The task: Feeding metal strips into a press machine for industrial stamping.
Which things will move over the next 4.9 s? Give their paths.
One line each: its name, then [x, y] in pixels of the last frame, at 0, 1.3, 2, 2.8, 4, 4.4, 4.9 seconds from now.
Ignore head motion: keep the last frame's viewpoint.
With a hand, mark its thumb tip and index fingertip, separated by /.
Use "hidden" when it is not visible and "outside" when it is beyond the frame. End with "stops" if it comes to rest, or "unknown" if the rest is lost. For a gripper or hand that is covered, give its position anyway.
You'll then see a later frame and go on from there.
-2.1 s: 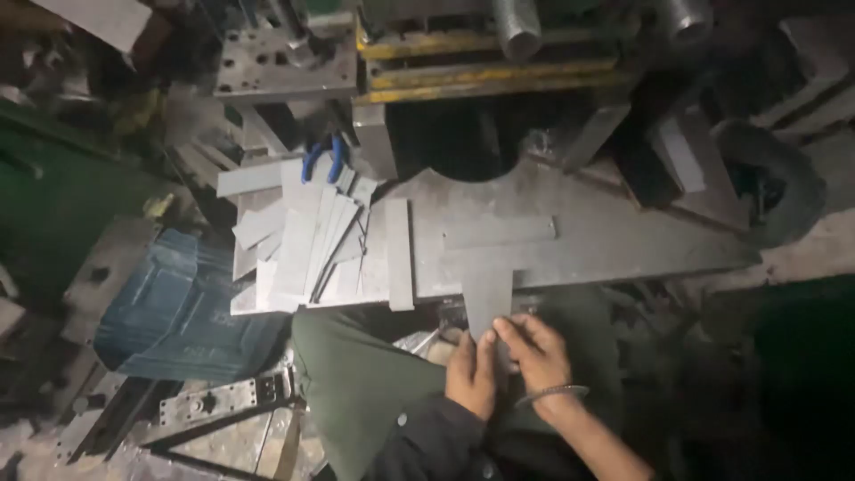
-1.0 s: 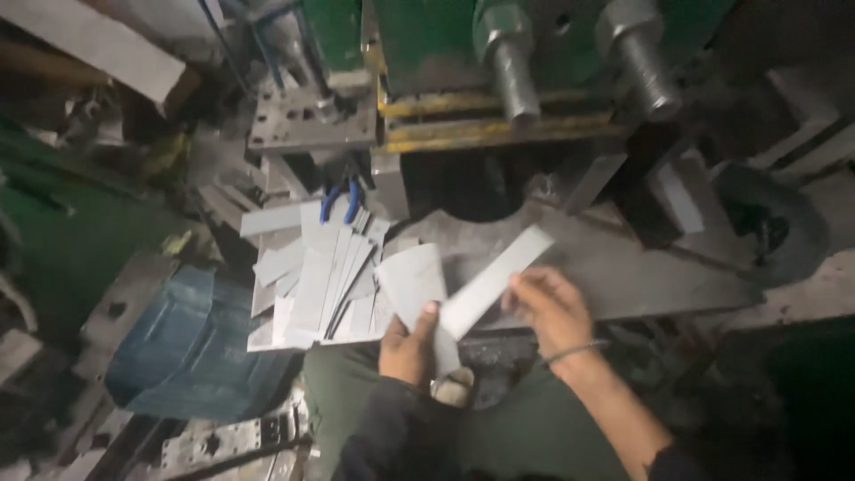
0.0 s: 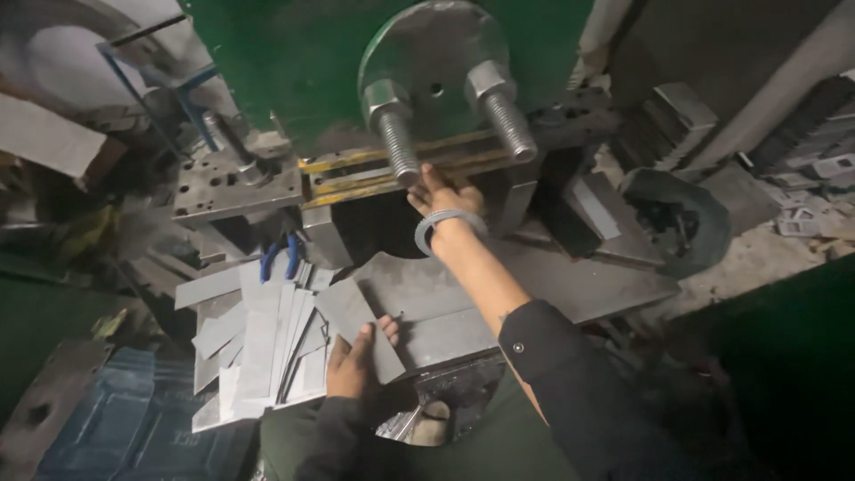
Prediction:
bunch of grey metal strips: [359, 330] [352, 327] [368, 326] [358, 332] [351, 330] [339, 333] [364, 327]
grey metal strip: [390, 178] hidden [446, 337] [446, 337] [446, 337] hidden hidden
grey metal strip: hidden hidden hidden [405, 171] hidden [464, 309] [449, 335]
left hand: [366, 332]/[367, 326] [356, 336]/[351, 316] [378, 333]/[364, 326] [375, 330]/[367, 326] [360, 337]/[352, 322] [342, 338]/[335, 322] [379, 332]/[363, 331]
right hand: [428, 167]/[432, 172] [443, 170]/[447, 167] [421, 309]/[429, 320] [418, 172]/[432, 175] [432, 179]/[443, 170] [471, 322]/[473, 325] [426, 334]/[432, 334]

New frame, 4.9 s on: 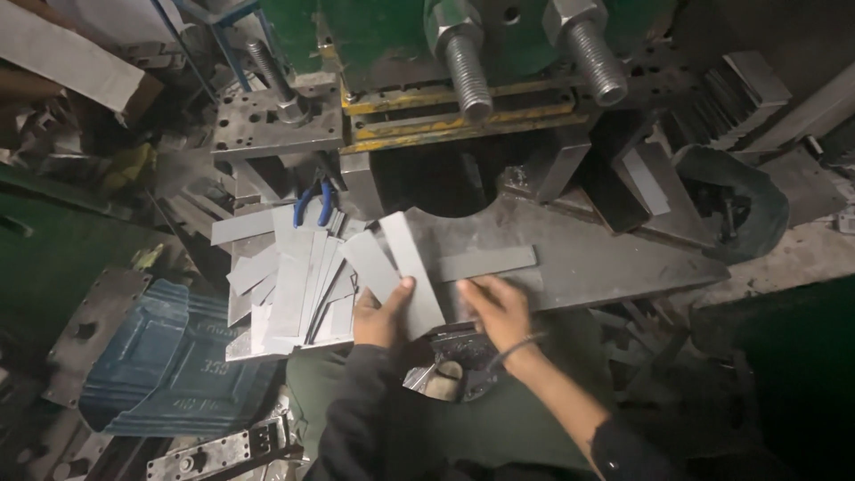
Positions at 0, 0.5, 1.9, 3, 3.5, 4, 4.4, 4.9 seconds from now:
bunch of grey metal strips: [395, 275] [384, 285] [387, 285] [403, 287] [399, 293] [400, 293] [393, 286] [395, 278]
grey metal strip: hidden [464, 136] hidden [487, 289] stops
grey metal strip: hidden hidden hidden [435, 289] [449, 119] [454, 116] [453, 120] [453, 126]
left hand: [410, 281]/[394, 280] [407, 280]/[397, 272] [386, 287]/[386, 271] [424, 291]/[407, 281] [411, 286]/[399, 280] [404, 286]/[398, 277] [404, 281]/[390, 274] [397, 270]/[386, 269]
right hand: [458, 287]/[463, 288] [480, 147]/[485, 146] [485, 119]/[482, 115] [443, 280]/[446, 277] [478, 128]/[488, 123] [483, 130]/[496, 125] [479, 125]/[492, 129] [482, 124]/[485, 124]

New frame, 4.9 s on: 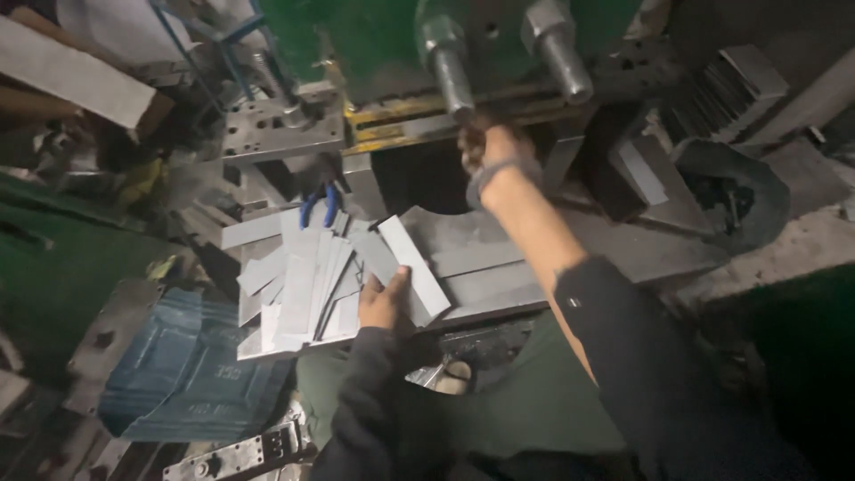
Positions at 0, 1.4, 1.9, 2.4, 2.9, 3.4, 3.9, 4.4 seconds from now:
bunch of grey metal strips: [403, 273] [399, 273] [426, 304] [421, 309] [426, 305] [418, 294] [427, 286] [401, 291]
grey metal strip: [457, 124] [487, 285] [499, 285] [495, 290] [488, 286] stops
left hand: [405, 265]/[394, 265] [405, 278]/[392, 273] [445, 305]/[421, 294] [433, 311]/[418, 306] [437, 310]/[424, 305] [429, 295]/[412, 290] [440, 283]/[424, 278] [411, 289]/[391, 284]
right hand: [486, 122]/[488, 122] [513, 283]/[523, 273] [557, 295]/[552, 279] [549, 298]/[550, 274] [549, 285]/[557, 258] [555, 265]/[562, 240] [545, 265]/[541, 242] [531, 262]/[519, 230]

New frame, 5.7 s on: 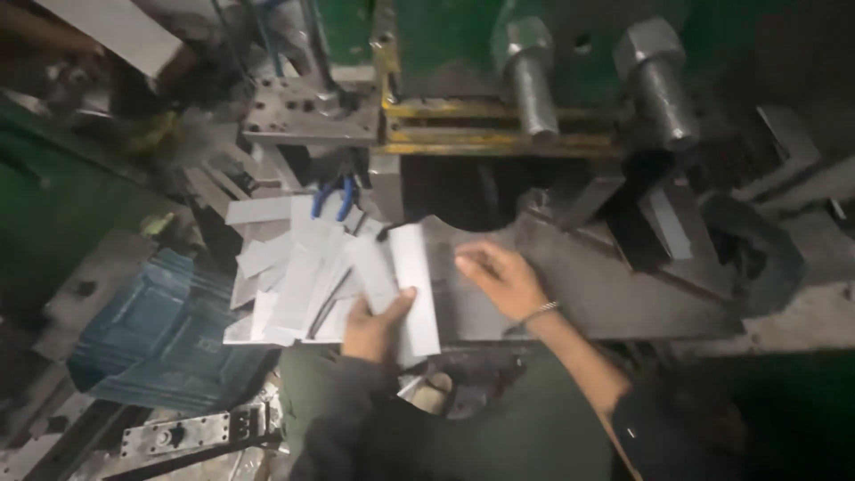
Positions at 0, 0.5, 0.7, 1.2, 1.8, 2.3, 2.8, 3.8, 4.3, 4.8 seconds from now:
bunch of grey metal strips: [401, 287] [410, 292] [408, 289] [414, 290] [407, 295] [402, 293] [399, 303] [438, 317] stops
grey metal strip: hidden [511, 161] [501, 123] [508, 125] [508, 127] [499, 129] [510, 307] [521, 298] stops
left hand: [423, 286]/[395, 284] [406, 266]/[415, 266] [412, 273]/[416, 267] [414, 274]/[424, 271] [387, 278]/[418, 268] [384, 283]/[409, 263] [388, 293]/[406, 273] [454, 332]/[445, 305] [460, 332]/[449, 308] [449, 334]/[442, 307]
right hand: [457, 263]/[458, 248] [529, 171]/[539, 174] [539, 140]/[531, 131] [531, 139]/[543, 133] [526, 138]/[540, 138] [535, 133]/[534, 140] [517, 315]/[521, 319] [568, 324]/[580, 292] [560, 315]/[573, 291] [560, 314]/[573, 293]

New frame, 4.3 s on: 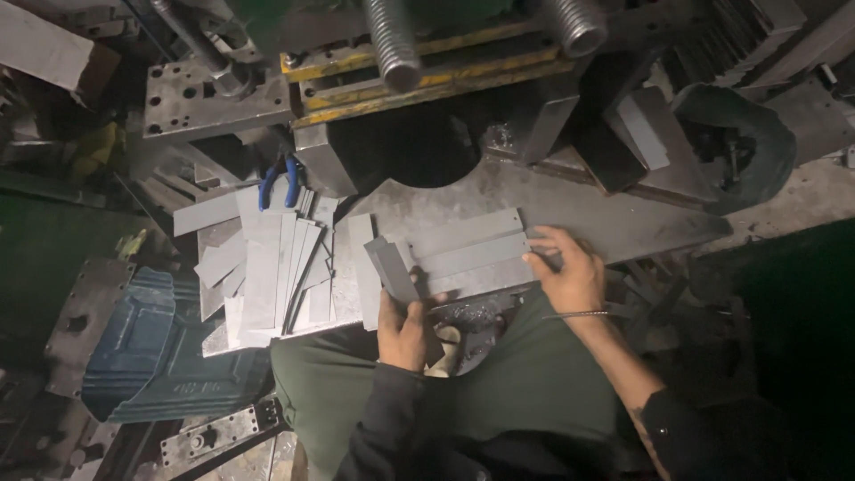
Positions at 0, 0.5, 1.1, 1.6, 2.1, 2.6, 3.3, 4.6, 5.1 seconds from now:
bunch of grey metal strips: [401, 293] [397, 292] [382, 307] [371, 286] [365, 261] [371, 266] [368, 269] [345, 300] [360, 280]
grey metal strip: [474, 255] [470, 254] [455, 253] [455, 253] [455, 253] [455, 253] [455, 253] hidden hidden
grey metal strip: hidden hidden hidden [399, 295] [421, 101] [416, 56] hidden [487, 258] [527, 189]
left hand: [424, 298]/[410, 276] [415, 303]/[404, 276] [374, 293]/[384, 282] [402, 285]/[388, 283] [365, 259]/[363, 255] [374, 264]/[371, 262] [374, 267]/[371, 263] [374, 295]/[382, 289] unknown
right hand: [525, 259]/[534, 232] [525, 258]/[534, 234] [503, 264]/[509, 252] [420, 281]/[425, 274] [452, 116]/[461, 110] [439, 70]/[451, 73] [459, 85]/[470, 67] [512, 260]/[528, 232] [478, 271]/[473, 259]

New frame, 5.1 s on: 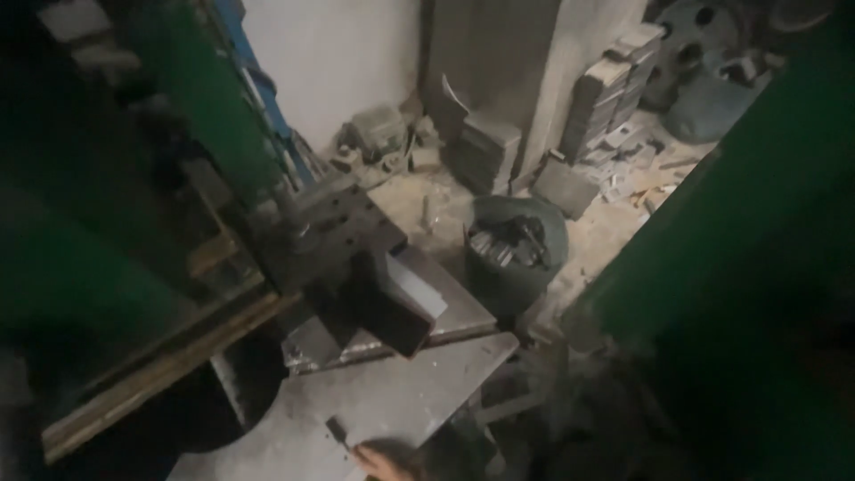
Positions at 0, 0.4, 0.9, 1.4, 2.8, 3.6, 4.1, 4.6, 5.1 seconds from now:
grey metal strip: hidden hidden hidden outside [169, 352] [257, 480] outside stops
grey metal strip: hidden hidden hidden hidden hidden hidden hidden [195, 403] [208, 312]
right hand: [362, 464]/[354, 452] [373, 449]/[360, 420] outside outside/[211, 477] [225, 340]/[225, 338] [288, 466]/[296, 466] outside [215, 413]/[221, 399] [265, 306]/[234, 307]

